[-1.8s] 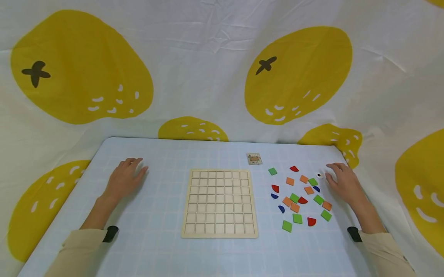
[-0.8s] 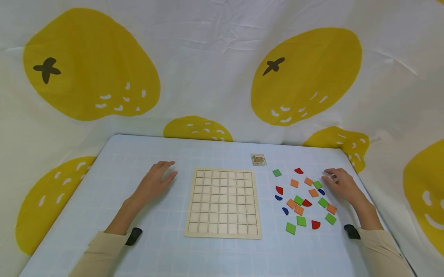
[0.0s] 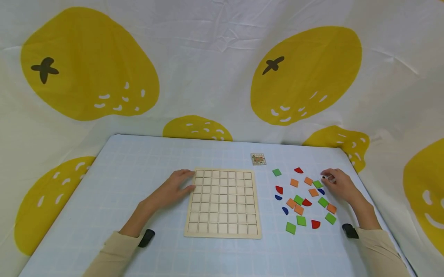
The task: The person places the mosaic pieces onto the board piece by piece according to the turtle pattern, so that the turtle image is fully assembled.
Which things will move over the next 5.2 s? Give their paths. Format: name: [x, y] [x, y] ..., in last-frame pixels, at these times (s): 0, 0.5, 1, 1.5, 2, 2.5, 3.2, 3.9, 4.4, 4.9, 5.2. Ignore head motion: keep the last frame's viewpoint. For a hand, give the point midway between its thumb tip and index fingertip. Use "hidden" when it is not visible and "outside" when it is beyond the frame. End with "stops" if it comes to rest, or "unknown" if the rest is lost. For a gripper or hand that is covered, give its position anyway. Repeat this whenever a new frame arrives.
white tile with black eye dot: [324, 177] [324, 178] [320, 178] [312, 174] [297, 170] [282, 166] [257, 164] [234, 166] [220, 169] [208, 174] [203, 178]
right hand: [323, 179] [323, 180] [321, 179] [314, 174] [299, 169] [283, 166] [257, 164] [233, 165] [219, 168] [206, 173] [201, 176]

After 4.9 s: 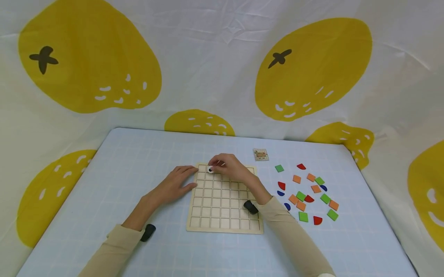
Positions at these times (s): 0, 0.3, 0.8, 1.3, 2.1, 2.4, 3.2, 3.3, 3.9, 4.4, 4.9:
white tile with black eye dot: [211, 169] [205, 174] [200, 176] stops
darker green square tile: [280, 168] [280, 168] [280, 168] [280, 168] [280, 168] [280, 168] [280, 168] [280, 168] [281, 169] [272, 169] [254, 172]
right hand: [209, 168] [204, 172] [198, 174] [202, 174] [229, 171] [243, 170] [273, 167] [275, 167] [279, 170] [271, 168] [253, 170]

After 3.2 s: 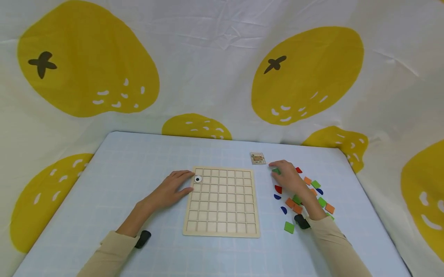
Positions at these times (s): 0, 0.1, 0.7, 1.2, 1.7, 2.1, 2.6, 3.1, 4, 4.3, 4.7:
darker green square tile: [276, 171] [276, 171] [277, 172] [268, 172] [250, 175] [235, 176] [215, 181] [204, 185] [197, 187] stops
right hand: [270, 170] [272, 170] [275, 173] [268, 171] [250, 173] [236, 174] [216, 180] [204, 184] [198, 187] stops

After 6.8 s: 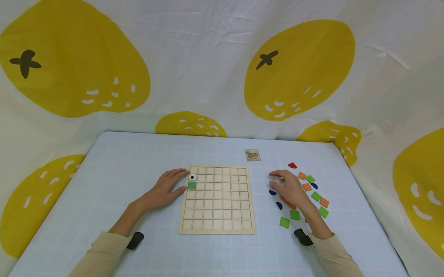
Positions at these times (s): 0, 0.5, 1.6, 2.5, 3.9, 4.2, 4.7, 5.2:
red quarter-circle tile: [274, 183] [274, 183] [254, 175] [229, 170] [201, 178] stops
right hand: [270, 180] [274, 185] [255, 177] [228, 170] [198, 175] [196, 175] [197, 176] [211, 177]

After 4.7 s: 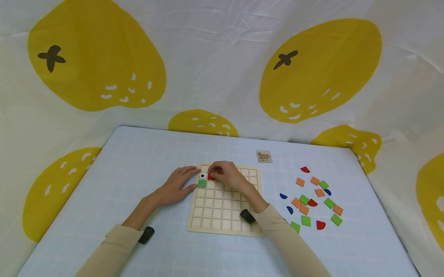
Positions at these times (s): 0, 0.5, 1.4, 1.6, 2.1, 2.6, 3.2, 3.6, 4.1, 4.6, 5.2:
light green square tile: hidden hidden hidden hidden hidden [305, 198] [304, 199] [303, 197] [290, 188] [273, 181] [252, 177]
right hand: [208, 175] [222, 177] [266, 179] [277, 182] [297, 191] [303, 199] [302, 200] [302, 198] [291, 189] [273, 181] [251, 178]

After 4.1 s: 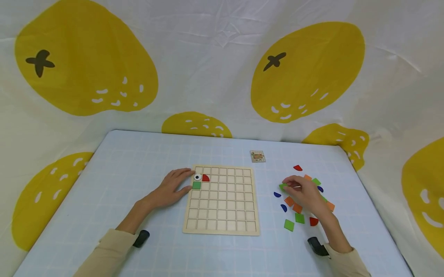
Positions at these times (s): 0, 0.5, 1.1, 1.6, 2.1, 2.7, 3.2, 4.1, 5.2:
light green square tile: [283, 186] [266, 180] [245, 177] [226, 178] [213, 183] [205, 185] stops
right hand: [284, 188] [267, 180] [245, 177] [226, 179] [213, 183] [205, 185] [206, 186] [222, 188] [264, 198]

